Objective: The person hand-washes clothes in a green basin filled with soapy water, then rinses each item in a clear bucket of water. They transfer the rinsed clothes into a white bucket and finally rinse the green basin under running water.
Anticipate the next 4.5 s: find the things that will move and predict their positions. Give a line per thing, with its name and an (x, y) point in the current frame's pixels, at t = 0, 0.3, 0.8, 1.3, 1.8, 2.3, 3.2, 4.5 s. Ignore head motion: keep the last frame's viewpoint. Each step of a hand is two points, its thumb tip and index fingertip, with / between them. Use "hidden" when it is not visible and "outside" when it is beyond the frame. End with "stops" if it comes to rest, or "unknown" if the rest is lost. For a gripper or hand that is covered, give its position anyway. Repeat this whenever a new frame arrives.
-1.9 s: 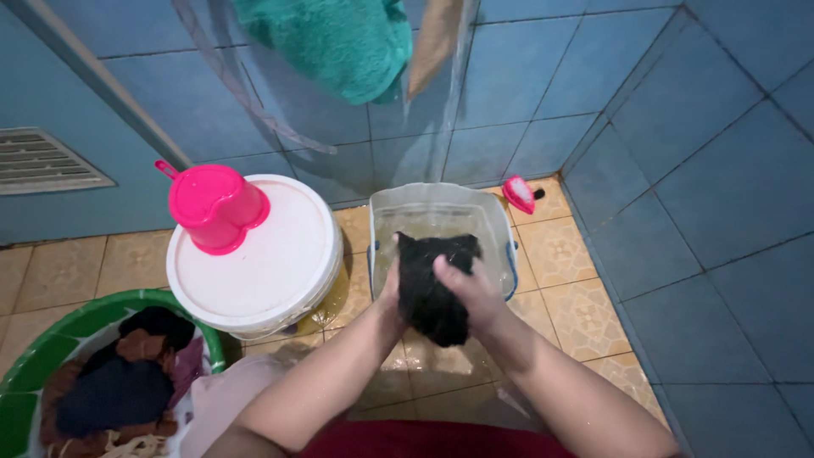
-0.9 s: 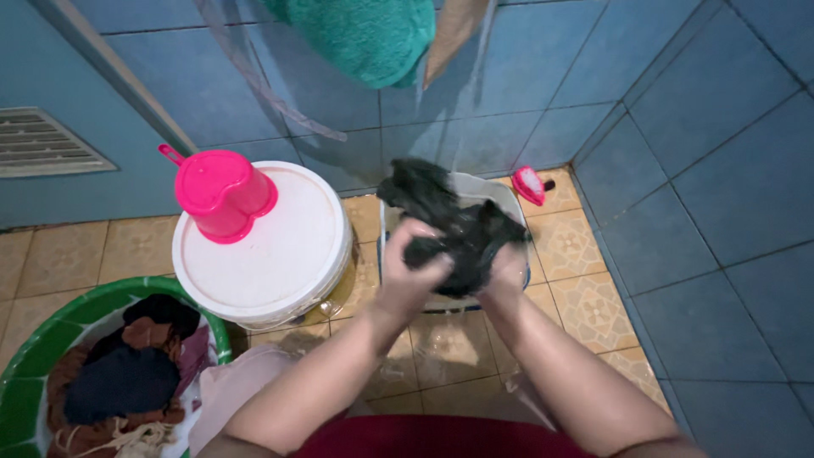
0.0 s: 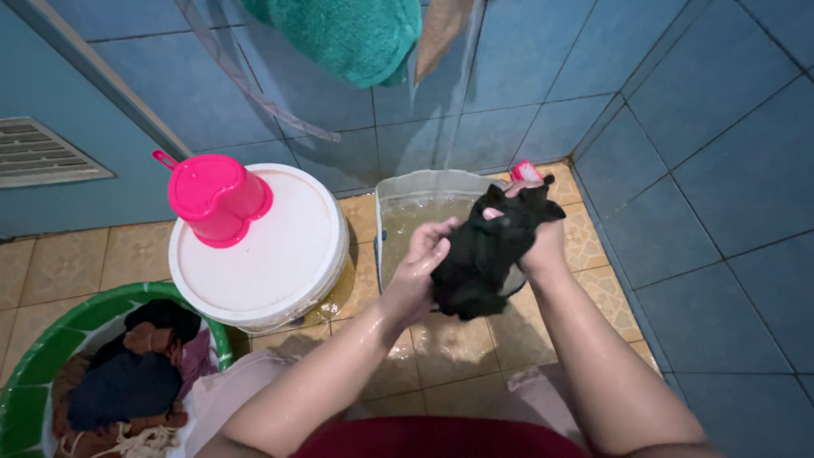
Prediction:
dark green garment: (490, 248) (437, 293) (474, 251) (446, 275) (103, 350) (150, 329) stops
clear bucket with blue rope handle: (439, 232) (439, 232) (439, 232) (439, 232) (439, 232) (439, 232) (461, 245) (469, 256)
left hand: (445, 245)/(451, 242) (395, 217)/(452, 255) (451, 256)/(435, 243) (427, 296)/(427, 289) (1, 381)/(16, 367) (209, 362)/(206, 335) (365, 295)/(358, 266) (390, 264)/(386, 243)
right hand: (486, 214)/(507, 197) (430, 299)/(435, 291) (494, 229)/(489, 224) (441, 232)/(421, 237) (171, 306)/(166, 280) (269, 301)/(267, 296) (518, 251)/(528, 206) (549, 253)/(548, 269)

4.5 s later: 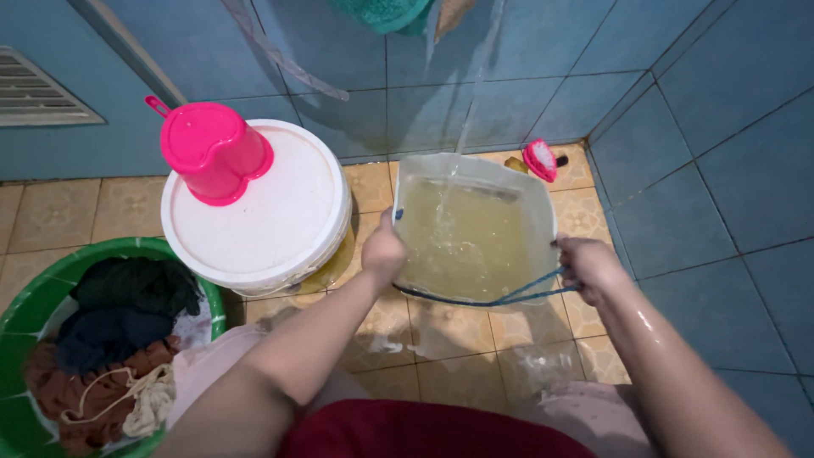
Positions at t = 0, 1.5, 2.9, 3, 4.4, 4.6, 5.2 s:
clear bucket with blue rope handle: (474, 230) (548, 250) (585, 255) (588, 254) (453, 208) (459, 208) (475, 210)
left hand: (393, 232)/(390, 210) (435, 270)/(434, 261) (501, 247)/(517, 255) (502, 247)/(521, 256) (425, 213)/(406, 186) (398, 184)/(396, 173) (398, 206)/(398, 214)
right hand: (560, 234)/(556, 250) (500, 232)/(504, 249) (582, 216)/(645, 242) (585, 219)/(648, 246) (469, 127)/(459, 128) (477, 119)/(468, 120) (479, 119)/(472, 117)

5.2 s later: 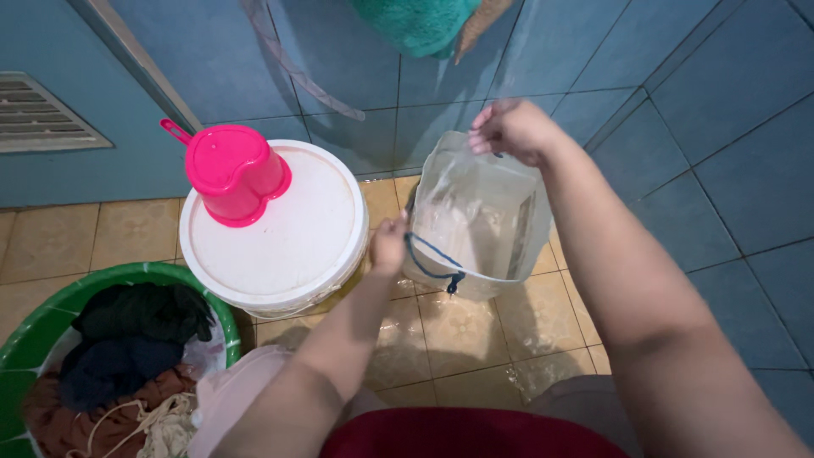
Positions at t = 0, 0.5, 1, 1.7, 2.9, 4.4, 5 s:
clear bucket with blue rope handle: (480, 216) (496, 212) (489, 227) (477, 217) (472, 227) (593, 192) (487, 220)
left hand: (403, 216)/(403, 224) (440, 188)/(435, 171) (484, 152)/(490, 148) (436, 274)/(431, 256) (399, 213)/(387, 181) (484, 224)/(485, 231) (434, 229)/(408, 185)
right hand: (486, 126)/(479, 125) (484, 132)/(473, 128) (514, 289)/(507, 260) (516, 275)/(513, 259) (564, 244)/(546, 233) (694, 213)/(681, 168) (544, 235)/(560, 205)

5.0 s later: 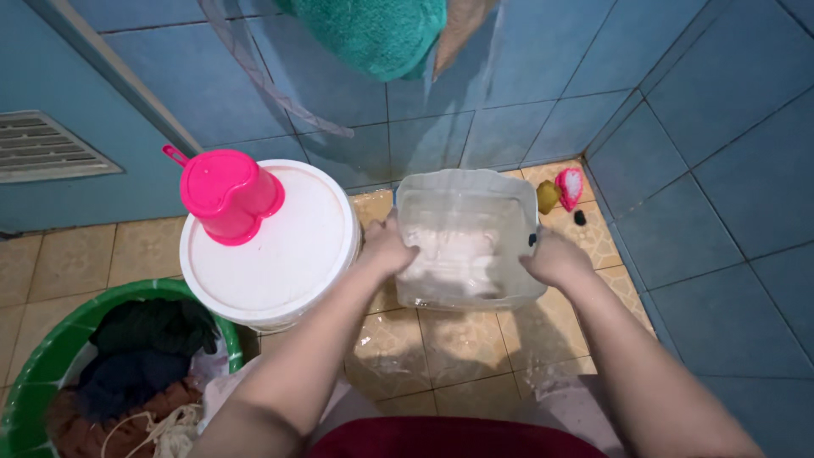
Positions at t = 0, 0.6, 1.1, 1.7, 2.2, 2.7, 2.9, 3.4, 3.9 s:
clear bucket with blue rope handle: (467, 239) (461, 238) (466, 238) (466, 240) (470, 239) (462, 233) (435, 233) (450, 225) (450, 219)
left hand: (415, 248)/(390, 206) (432, 267)/(427, 244) (432, 266)/(426, 247) (435, 266)/(431, 249) (434, 257)/(435, 246) (411, 193)/(407, 175) (412, 217)/(386, 191) (412, 272)/(437, 255) (455, 299)/(440, 284)
right hand: (524, 253)/(539, 223) (434, 197)/(424, 193) (461, 191)/(456, 188) (464, 187)/(460, 186) (464, 226)/(461, 217) (422, 287)/(429, 283) (445, 210)/(437, 212) (454, 202)/(444, 196) (447, 204)/(444, 208)

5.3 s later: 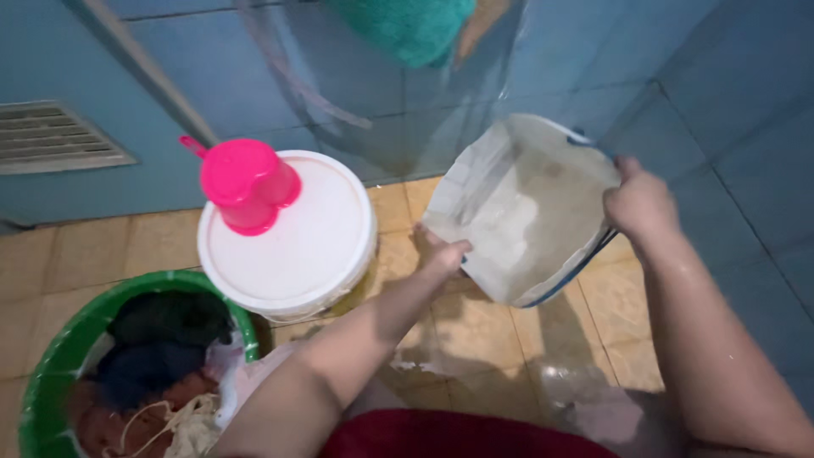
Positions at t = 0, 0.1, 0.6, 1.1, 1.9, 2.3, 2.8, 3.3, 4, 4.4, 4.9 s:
clear bucket with blue rope handle: (524, 210) (570, 202) (808, 78) outside (665, 263) (684, 265) (657, 309) (657, 309) (586, 253) (537, 238) (524, 244)
left hand: (465, 248)/(433, 222) (490, 249)/(469, 232) (556, 208)/(558, 198) (549, 194)/(553, 179) (535, 265)/(504, 215) (563, 245)/(536, 205) (527, 214)/(511, 182) (520, 210)/(498, 179) (325, 250)/(317, 227) (314, 291)/(307, 270) (316, 291)/(307, 268)
right hand: (615, 191)/(614, 159) (642, 193)/(644, 149) (745, 222)/(707, 190) (802, 188)/(783, 154) (628, 176)/(669, 124) unknown

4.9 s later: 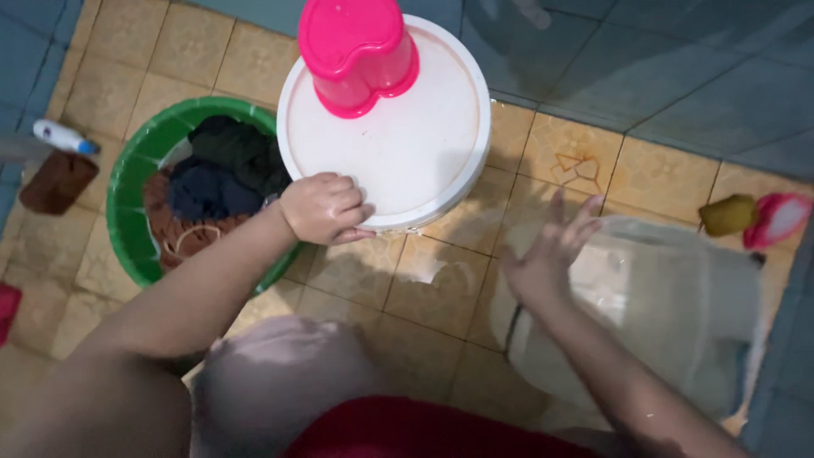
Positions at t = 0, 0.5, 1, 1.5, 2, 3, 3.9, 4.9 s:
clear bucket with blue rope handle: (636, 321) (630, 289) (606, 285) (539, 289) (529, 285) stops
green basin: (206, 197) (206, 197) (206, 197) (206, 197) (182, 267) (308, 320) stops
bundle of wet clothes: (197, 214) (197, 214) (197, 214) (197, 214) (197, 214) (298, 339) (286, 332) (294, 338)
left hand: (366, 238)/(367, 211) (363, 257)/(355, 226) (364, 246)/(354, 209) (357, 261)/(339, 217) (269, 351)/(259, 319) (277, 390)/(297, 332) (228, 325)/(238, 304) (302, 314)/(294, 292)
right hand: (509, 244)/(565, 193) (497, 220)/(527, 171) (475, 215)/(496, 164) (433, 226)/(502, 195) (291, 315)/(264, 287) (349, 389)/(336, 347) (286, 277)/(288, 266) (238, 344)/(237, 323)

